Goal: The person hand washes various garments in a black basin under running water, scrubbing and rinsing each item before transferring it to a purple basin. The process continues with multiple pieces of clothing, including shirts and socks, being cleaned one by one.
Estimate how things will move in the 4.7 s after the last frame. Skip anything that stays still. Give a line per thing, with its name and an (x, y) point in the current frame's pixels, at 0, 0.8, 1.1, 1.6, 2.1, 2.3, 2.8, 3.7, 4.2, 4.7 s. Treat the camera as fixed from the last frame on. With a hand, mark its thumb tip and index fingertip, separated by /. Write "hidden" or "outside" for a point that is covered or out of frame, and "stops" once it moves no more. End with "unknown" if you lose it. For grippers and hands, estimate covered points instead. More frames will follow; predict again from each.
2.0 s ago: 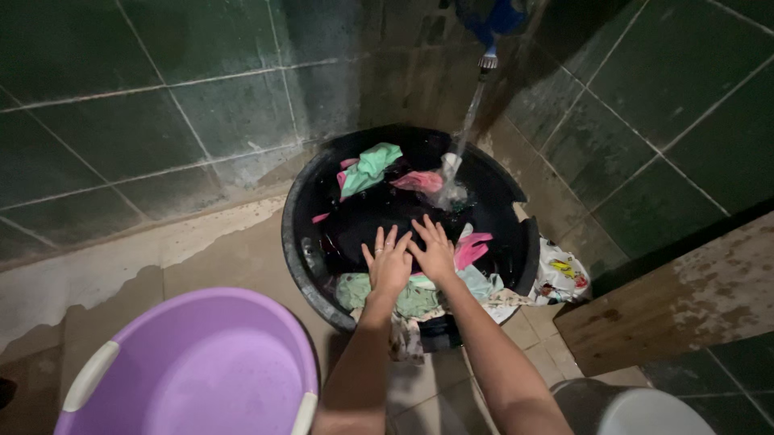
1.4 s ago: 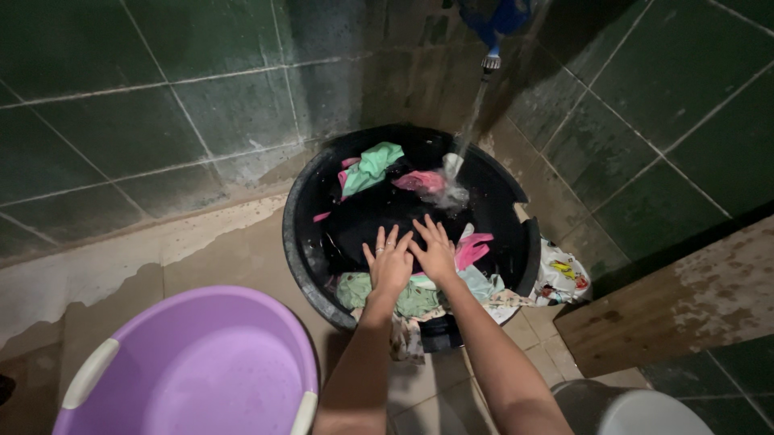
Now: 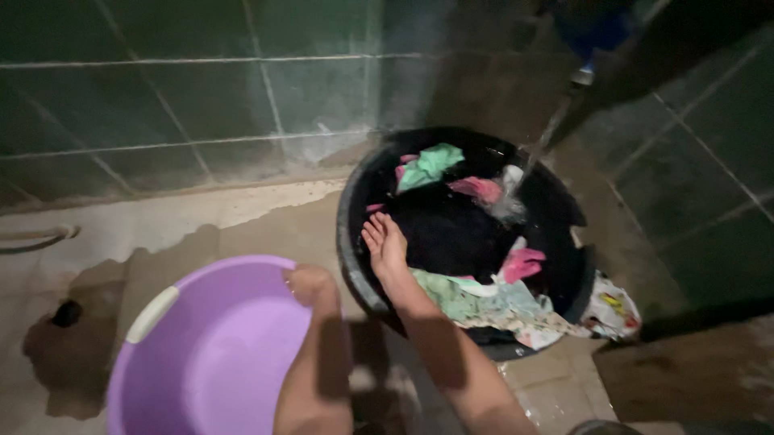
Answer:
purple plastic basin: (220, 356) (247, 308) (239, 312) (250, 300) (195, 276) (219, 258) (228, 224) (221, 255) (220, 268) (220, 268)
sage green shorts: (450, 297) (450, 297) (450, 297) (450, 297) (450, 297) (450, 297) (450, 297) (450, 297) (450, 297) (454, 252)
left hand: (297, 267)/(289, 272) (309, 235)/(309, 230) (299, 235)/(310, 229) (345, 306)/(348, 278) (281, 250)/(280, 255) (208, 221)/(205, 223) (181, 195)/(178, 185) (320, 261)/(314, 249) (450, 254)/(443, 219) (432, 224)/(429, 190)
right hand: (389, 219)/(379, 215) (356, 214)/(340, 212) (333, 217)/(319, 222) (352, 215)/(338, 215) (343, 226)/(336, 230) (351, 233)/(344, 236) (365, 232)/(361, 235) (435, 287)/(455, 254) (455, 237)/(464, 212) (447, 209)/(455, 194)

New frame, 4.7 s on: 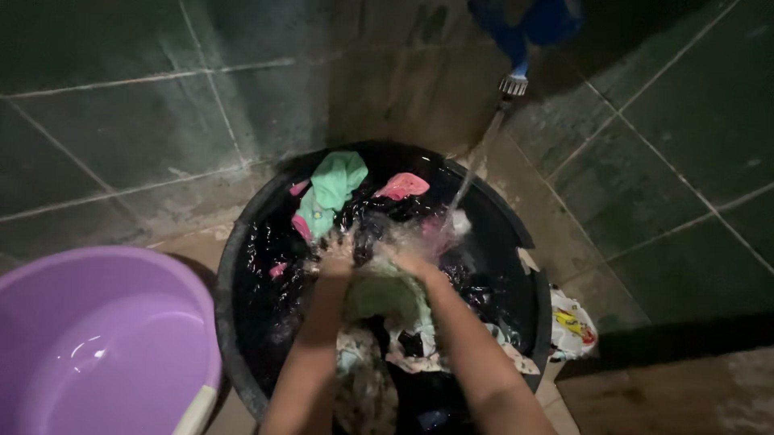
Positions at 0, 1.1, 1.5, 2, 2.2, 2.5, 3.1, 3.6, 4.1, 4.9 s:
sage green shorts: (387, 296) (405, 316) (406, 377) (390, 320) (386, 315) (381, 316) (409, 361) (364, 345) (361, 344) (417, 322)
left hand: (363, 261)/(354, 221) (367, 272)/(358, 252) (340, 254)/(367, 250) (372, 330)/(369, 313) (372, 323)/(362, 306) (372, 311)/(354, 296) (382, 302)/(379, 245) (376, 333)/(379, 308) (350, 331)/(361, 316) (398, 306)/(409, 266)
right hand: (373, 246)/(382, 224) (427, 240)/(422, 234) (505, 279)/(473, 278) (419, 356)/(411, 305) (402, 326)/(393, 296) (405, 331)/(394, 303) (485, 333)/(454, 275) (367, 353)/(388, 319) (380, 337)/(379, 323) (462, 330)/(414, 307)

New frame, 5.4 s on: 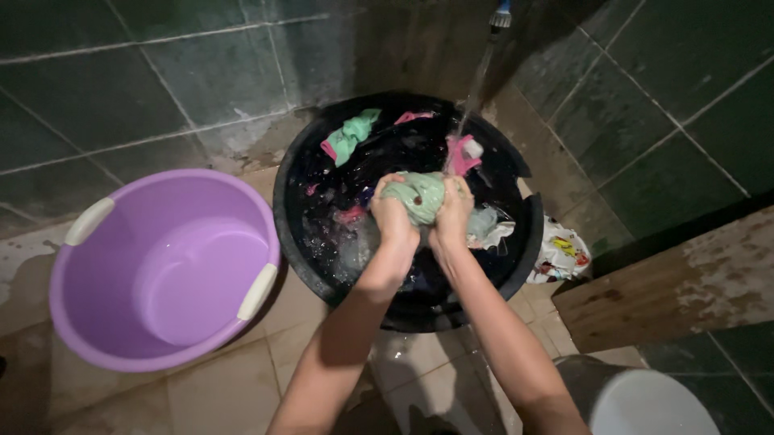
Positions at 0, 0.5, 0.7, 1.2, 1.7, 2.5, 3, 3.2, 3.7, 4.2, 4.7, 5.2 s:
sage green shorts: (420, 196) (401, 213) (405, 197) (137, 217) (164, 273) stops
cream floral garment: (378, 280) (378, 280) (378, 280) (367, 252) (405, 213) (449, 253) (429, 241) (427, 243) (492, 151) (434, 245) (409, 244) (429, 172)
left hand: (401, 188)/(401, 180) (399, 200)/(403, 193) (390, 201)/(382, 178) (149, 219)/(107, 214) (398, 236)/(371, 184) (419, 252)/(413, 227) (416, 256)/(412, 229) (418, 263)/(419, 234) (452, 222)/(455, 218) (396, 227)/(405, 197) (383, 242)/(382, 229) (399, 166)/(398, 134)
right hand: (445, 177)/(437, 179) (419, 192)/(420, 192) (427, 164)/(406, 171) (368, 283)/(385, 267) (420, 149)/(420, 167) (445, 245)/(448, 246) (421, 251)/(427, 244) (420, 237)/(426, 242) (534, 50)/(527, 34) (486, 191)/(483, 185) (409, 261)/(414, 236) (435, 214)/(442, 192)

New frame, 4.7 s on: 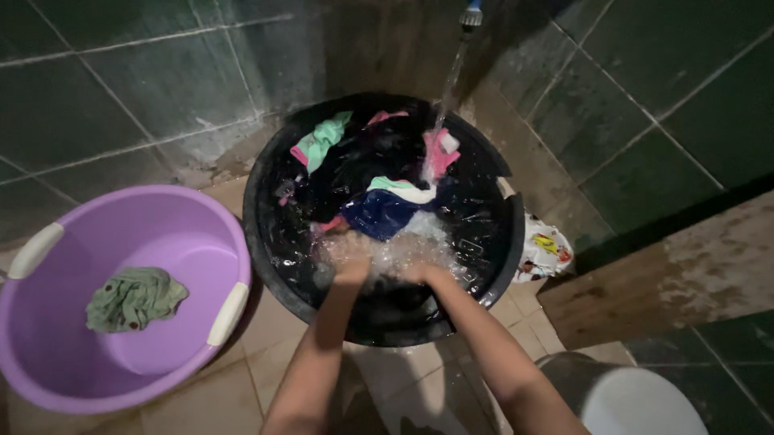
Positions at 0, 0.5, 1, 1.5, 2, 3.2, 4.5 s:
cream floral garment: (389, 254) (401, 184) (379, 183) (391, 202) (379, 209) (189, 276) (189, 276)
pale blue-green garment: hidden hidden hidden hidden hidden (432, 161) (371, 257)
left hand: (364, 251)/(362, 238) (370, 181)/(368, 147) (327, 184)/(355, 171) (398, 185)/(381, 175) (373, 194)/(384, 198) (426, 214)/(409, 181) (419, 212)/(414, 210)
right hand: (391, 269)/(395, 243) (413, 225)/(419, 200) (394, 193)/(412, 148) (402, 179)/(385, 183) (358, 203)/(373, 208) (538, 66)/(506, 86) (406, 238)/(408, 213)

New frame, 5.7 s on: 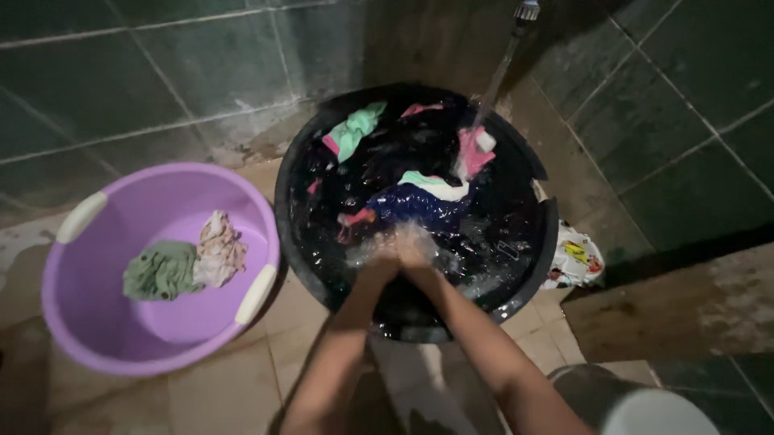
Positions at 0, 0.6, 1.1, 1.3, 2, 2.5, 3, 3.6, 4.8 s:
pale blue-green garment: (402, 248) (494, 134) (430, 202) (427, 203) (350, 213) (137, 228) (166, 237) stops
navy and white garment: (417, 207) (417, 207) (417, 207) (417, 207) (417, 207) (417, 207) (402, 217) (450, 194) (425, 231)
left hand: (407, 263)/(391, 250) (431, 216)/(425, 181) (433, 178)/(425, 163) (404, 173)/(419, 176) (314, 212)/(334, 196) (111, 203)/(122, 207) (343, 198)/(345, 194) (408, 202)/(408, 193) (392, 237)/(391, 203)
right hand: (399, 252)/(403, 242) (548, 134)/(558, 91) (445, 212)/(444, 185) (454, 175)/(448, 179) (356, 200)/(365, 180) (353, 272)/(349, 261) (396, 231)/(401, 222) (475, 145)/(462, 156) (456, 243)/(446, 216)

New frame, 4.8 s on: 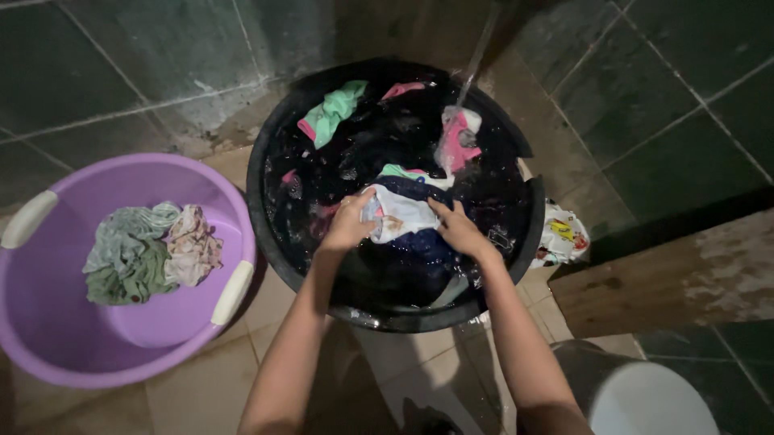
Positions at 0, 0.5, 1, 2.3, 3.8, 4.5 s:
navy and white garment: (405, 220) (417, 236) (428, 230) (665, 187) (574, 235) (574, 235)
black garment: hidden hidden hidden hidden (394, 216) (463, 166)
left hand: (374, 225)/(372, 190) (381, 207)/(375, 185) (420, 234)/(400, 209) (360, 196)/(360, 178) (369, 216)/(366, 205) (413, 126)/(398, 103)
right hand: (441, 229)/(429, 201) (449, 215)/(442, 203) (437, 210)/(445, 213) (672, 184)/(723, 158) (406, 199)/(413, 181) (602, 101)/(621, 87)

